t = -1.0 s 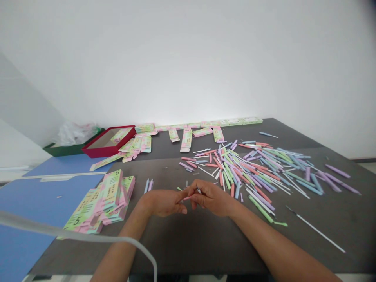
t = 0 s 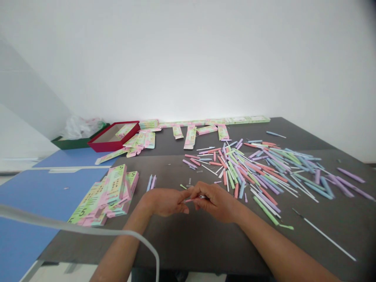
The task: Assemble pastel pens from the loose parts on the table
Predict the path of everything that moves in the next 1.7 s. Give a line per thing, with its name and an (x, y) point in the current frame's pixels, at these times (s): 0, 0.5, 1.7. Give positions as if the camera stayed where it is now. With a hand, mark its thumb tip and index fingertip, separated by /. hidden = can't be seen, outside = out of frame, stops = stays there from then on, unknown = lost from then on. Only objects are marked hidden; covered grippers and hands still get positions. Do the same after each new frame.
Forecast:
white pen refill: (203, 197) (194, 205) (198, 207)
left hand: (187, 212)/(192, 202) (188, 212)/(191, 209) (186, 216)/(187, 214)
right hand: (194, 202)/(193, 202) (190, 206)/(184, 201) (195, 211)/(191, 207)

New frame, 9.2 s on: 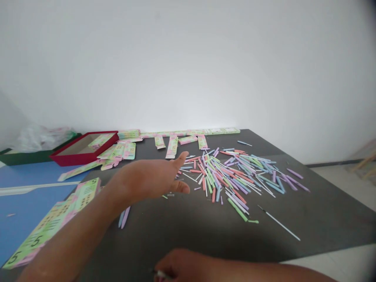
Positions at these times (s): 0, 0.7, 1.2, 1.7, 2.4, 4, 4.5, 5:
white pen refill: (160, 274) (185, 189) (187, 193) (182, 200) (187, 197) (184, 192) (184, 192) (192, 189)
right hand: outside (177, 193)/(180, 198) (177, 197)/(179, 202) (176, 203)/(172, 207) (180, 201)/(179, 204) (188, 194)/(184, 196) (188, 195)/(183, 196) (189, 187)/(187, 187)

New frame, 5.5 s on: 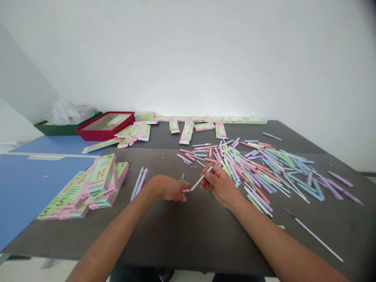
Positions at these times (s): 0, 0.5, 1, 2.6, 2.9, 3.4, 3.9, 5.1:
white pen refill: (202, 178) (203, 179) (202, 181) (199, 188) (196, 190) (194, 191) (193, 193) (233, 163)
left hand: (182, 202)/(186, 192) (182, 203)/(186, 194) (182, 203)/(185, 195) (185, 204)/(190, 196) (184, 206)/(189, 200) (184, 208)/(190, 201) (184, 204)/(187, 201) (188, 213)/(194, 187)
right hand: (205, 173)/(205, 174) (207, 174)/(208, 175) (207, 177)/(208, 179) (189, 194)/(186, 190) (186, 195)/(185, 193) (185, 197)/(182, 197) (183, 196)/(180, 195) (229, 162)/(229, 158)

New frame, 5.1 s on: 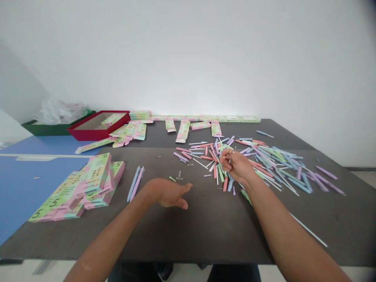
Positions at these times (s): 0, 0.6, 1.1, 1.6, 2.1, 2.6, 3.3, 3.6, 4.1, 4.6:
white pen refill: (229, 160) hidden hidden hidden hidden hidden (224, 150) (216, 158) (198, 170) (207, 174)
coral pen upper barrel: hidden hidden hidden hidden hidden hidden (215, 152) (201, 168) (186, 180) (186, 180)
right hand: (225, 159)/(224, 156) (229, 155)/(224, 148) (226, 157)/(222, 150) (227, 154)/(223, 151) (234, 152)/(230, 148) (213, 158)/(218, 160) (221, 153)/(223, 156) (210, 165)/(209, 168) (190, 177)/(186, 179) (202, 177)/(196, 180)

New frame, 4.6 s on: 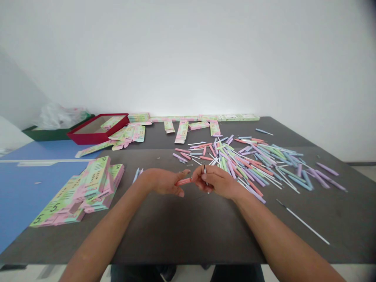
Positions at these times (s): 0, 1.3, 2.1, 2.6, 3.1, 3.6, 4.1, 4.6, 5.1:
coral pen upper barrel: (184, 181) (186, 187) (187, 190) (184, 184) (187, 189) stops
coral tapered pen grip: hidden (200, 163) (196, 166) (190, 178) (192, 181) (190, 182) stops
right hand: (201, 177)/(194, 180) (201, 167)/(193, 166) (198, 171)/(192, 168) (192, 177)/(192, 176) (194, 181)/(190, 182) (192, 180)/(194, 179) (194, 176)/(188, 178) (193, 176)/(194, 177) (192, 177)/(193, 179)

